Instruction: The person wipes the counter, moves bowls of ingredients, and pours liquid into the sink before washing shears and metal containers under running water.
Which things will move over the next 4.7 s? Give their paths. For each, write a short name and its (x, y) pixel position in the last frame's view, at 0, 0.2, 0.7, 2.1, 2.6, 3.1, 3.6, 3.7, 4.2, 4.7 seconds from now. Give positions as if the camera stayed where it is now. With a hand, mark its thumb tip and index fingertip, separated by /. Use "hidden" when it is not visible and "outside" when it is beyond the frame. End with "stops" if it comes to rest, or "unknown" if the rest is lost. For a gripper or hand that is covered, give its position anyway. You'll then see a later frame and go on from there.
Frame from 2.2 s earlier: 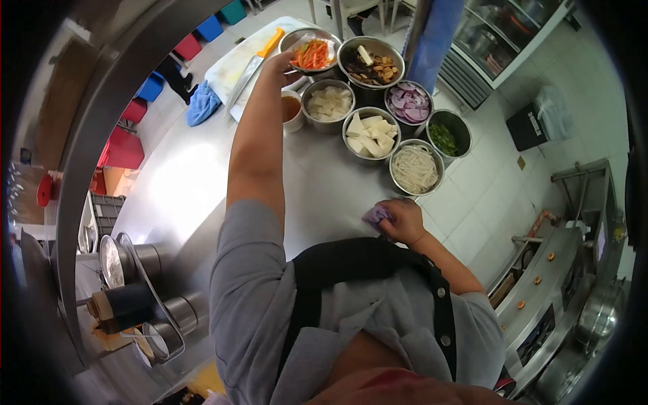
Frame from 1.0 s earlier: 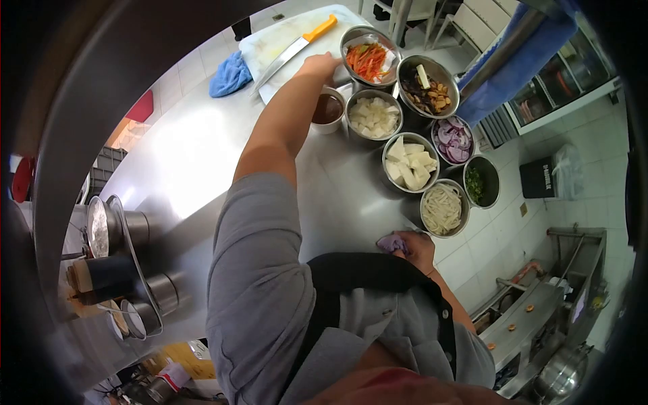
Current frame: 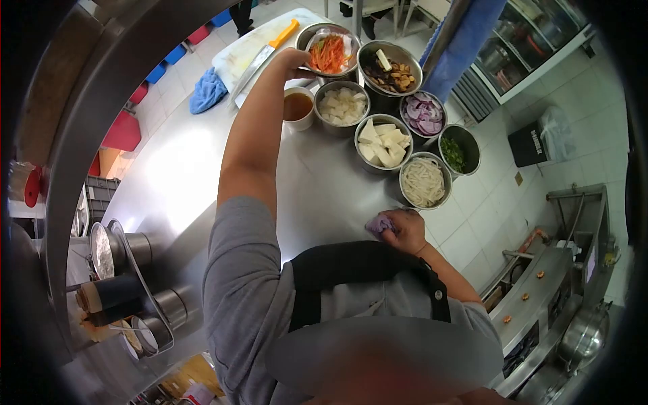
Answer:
purple wiping cloth: (380, 224) (381, 224) (382, 223) (380, 225) (361, 235) (264, 247) (219, 185) (197, 183) (206, 341) (216, 337)
left hand: (311, 55)/(314, 59) (315, 61)/(317, 61) (317, 66)/(320, 64) (320, 51)/(316, 58) (260, 124)/(270, 136) (261, 282)/(257, 274) (208, 332)/(208, 331) (209, 333)/(207, 332) (210, 364)/(215, 364) (214, 374)/(210, 374)
right hand: (386, 230)/(385, 215) (388, 231)/(386, 216) (387, 230)/(387, 216) (388, 231)/(387, 217) (360, 227)/(353, 215) (276, 267)/(256, 260) (219, 189)/(214, 171) (194, 188)/(188, 171) (218, 345)/(203, 347) (223, 357)/(222, 355)

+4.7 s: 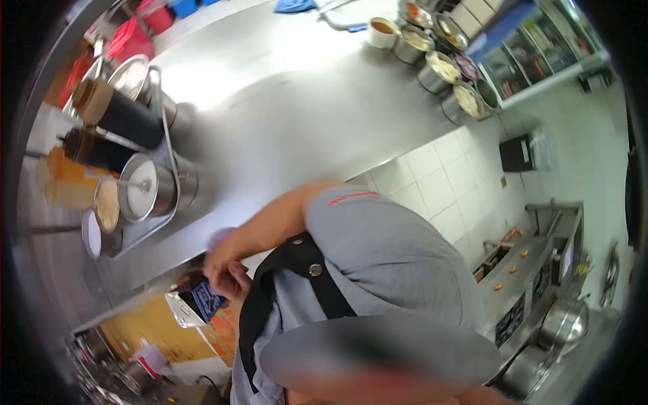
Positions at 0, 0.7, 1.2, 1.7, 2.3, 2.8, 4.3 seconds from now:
purple wiping cloth: (221, 239) (461, 163) (475, 138) (467, 139) (470, 137) (487, 130) (490, 99)
left hand: (228, 268)/(223, 266) (447, 113)/(441, 107) (441, 74)/(431, 65) (440, 69)/(435, 62) (436, 67)/(429, 60) (436, 81)/(420, 75) (409, 67)/(398, 60)
right hand: (222, 270)/(220, 268) (463, 149)/(461, 146) (477, 128)/(478, 108) (468, 125)/(471, 108) (472, 123)/(474, 109) (489, 116)/(492, 104) (493, 88)/(487, 78)

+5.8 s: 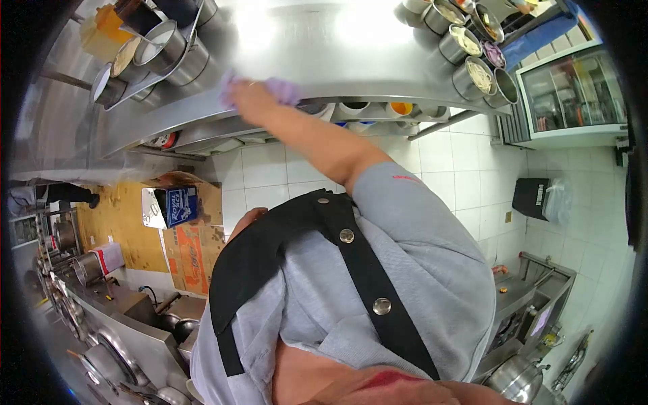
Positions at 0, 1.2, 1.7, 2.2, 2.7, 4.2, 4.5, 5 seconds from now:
purple wiping cloth: (263, 92) (373, 66) (449, 62) (372, 62) (361, 73) stops
left hand: (264, 223)/(263, 211) (378, 71)/(370, 50) (389, 141)/(375, 125) (342, 181)/(337, 169) (295, 124)/(295, 123) (318, 117)/(320, 118) (310, 123)/(310, 125) (287, 124)/(294, 117)
right hand: (238, 103)/(232, 101) (409, 128)/(402, 101) (454, 66)/(452, 45) (380, 74)/(375, 52) (372, 75)/(366, 60) stops

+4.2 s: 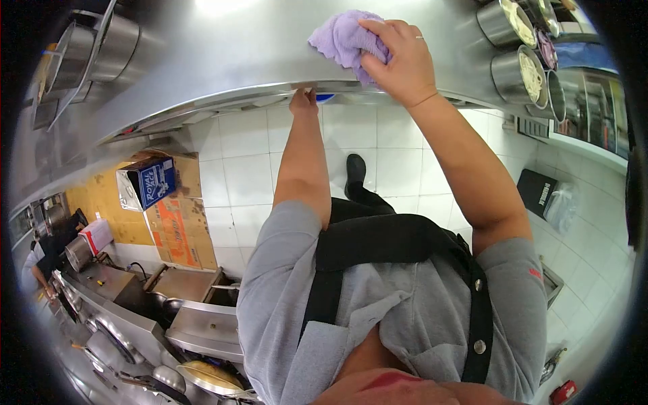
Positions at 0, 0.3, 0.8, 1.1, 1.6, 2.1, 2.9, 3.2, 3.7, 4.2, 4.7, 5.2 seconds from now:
purple wiping cloth: (351, 40) (349, 42) (347, 43) (347, 43) (346, 44) (345, 43) (350, 41) (346, 36) (347, 32) (376, 25) (389, 223) (378, 258)
clear lidded tub with paper napkin: (302, 89) (289, 93) (284, 98) (285, 97) (276, 99) (266, 109) (151, 37) outside outside stops
left hand: (299, 88)/(302, 90) (288, 96)/(289, 96) (255, 102)/(266, 90) (265, 96)/(271, 88) (255, 106)/(265, 97) (247, 124)/(257, 114) (91, 95)/(132, 47) outside outside (291, 59)/(290, 49) (344, 131)/(345, 131) (339, 75)/(335, 82)

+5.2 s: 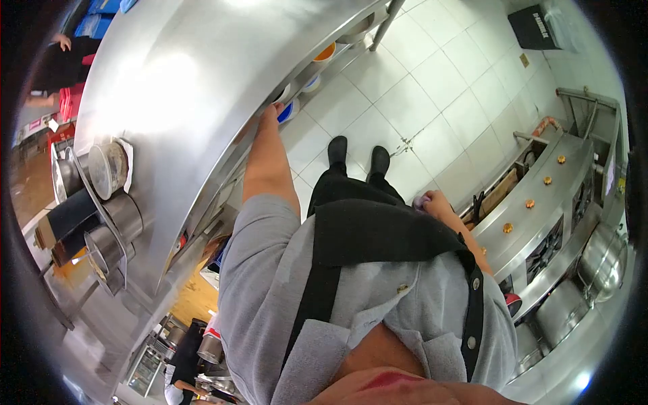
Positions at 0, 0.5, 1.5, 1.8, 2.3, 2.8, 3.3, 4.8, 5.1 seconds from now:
purple wiping cloth: (420, 202) (433, 188) (524, 151) (549, 142) (579, 131) (599, 124) (619, 142) (621, 153) (621, 152)
white paper cup for green liquid: (280, 95) (333, 96) (587, 77) (599, 65) hidden hidden hidden (619, 156) (625, 160)
left hand: (270, 96)/(275, 101) (309, 107)/(311, 111) (566, 56)/(561, 60) (583, 47)/(578, 48) unknown
right hand: (425, 203)/(424, 200) (436, 183)/(435, 177) (528, 152)/(524, 151) (533, 144)/(531, 142) (558, 131)/(555, 130) (603, 126)/(602, 125) (622, 145)/(621, 146) (624, 157)/(623, 157) (624, 156)/(623, 156)

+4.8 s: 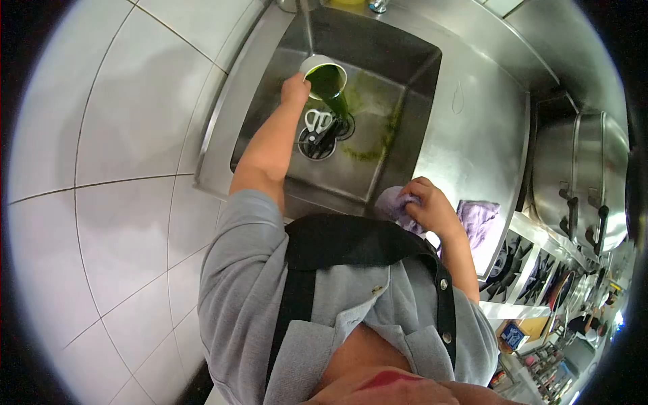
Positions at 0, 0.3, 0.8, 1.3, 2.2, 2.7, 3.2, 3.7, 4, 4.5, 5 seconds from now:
purple wiping cloth: (398, 208) (397, 208) (393, 215) (335, 262) (309, 327) (444, 265) (433, 176) (453, 151) stops
white paper cup for green liquid: (324, 78) (329, 68) (308, 70) (210, 265) (265, 319) hidden hidden hidden hidden hidden hidden
green scouring sponge: hidden hidden hidden hidden hidden hidden hidden outside outside outside (318, 16)
chrome faucet handle: (378, 5) (378, 5) (378, 5) (378, 5) (378, 5) (378, 5) (378, 5) (378, 5) outside outside hidden
left hand: (306, 82)/(303, 80) (313, 85)/(311, 82) (291, 96)/(288, 94) (228, 281)/(227, 269) (271, 319)/(266, 313) (253, 278)/(253, 276) (249, 178)/(241, 166) (307, 132)/(309, 129) (298, 40)/(300, 37) (308, 101)/(307, 102) (316, 94)/(322, 97)
right hand: (411, 207)/(405, 195) (410, 211)/(403, 198) (403, 223)/(392, 212) (340, 275)/(324, 273) (311, 341)/(300, 335) (452, 284)/(461, 272) (414, 195)/(440, 178) (384, 87)/(409, 60) (352, 8)/outside outside outside

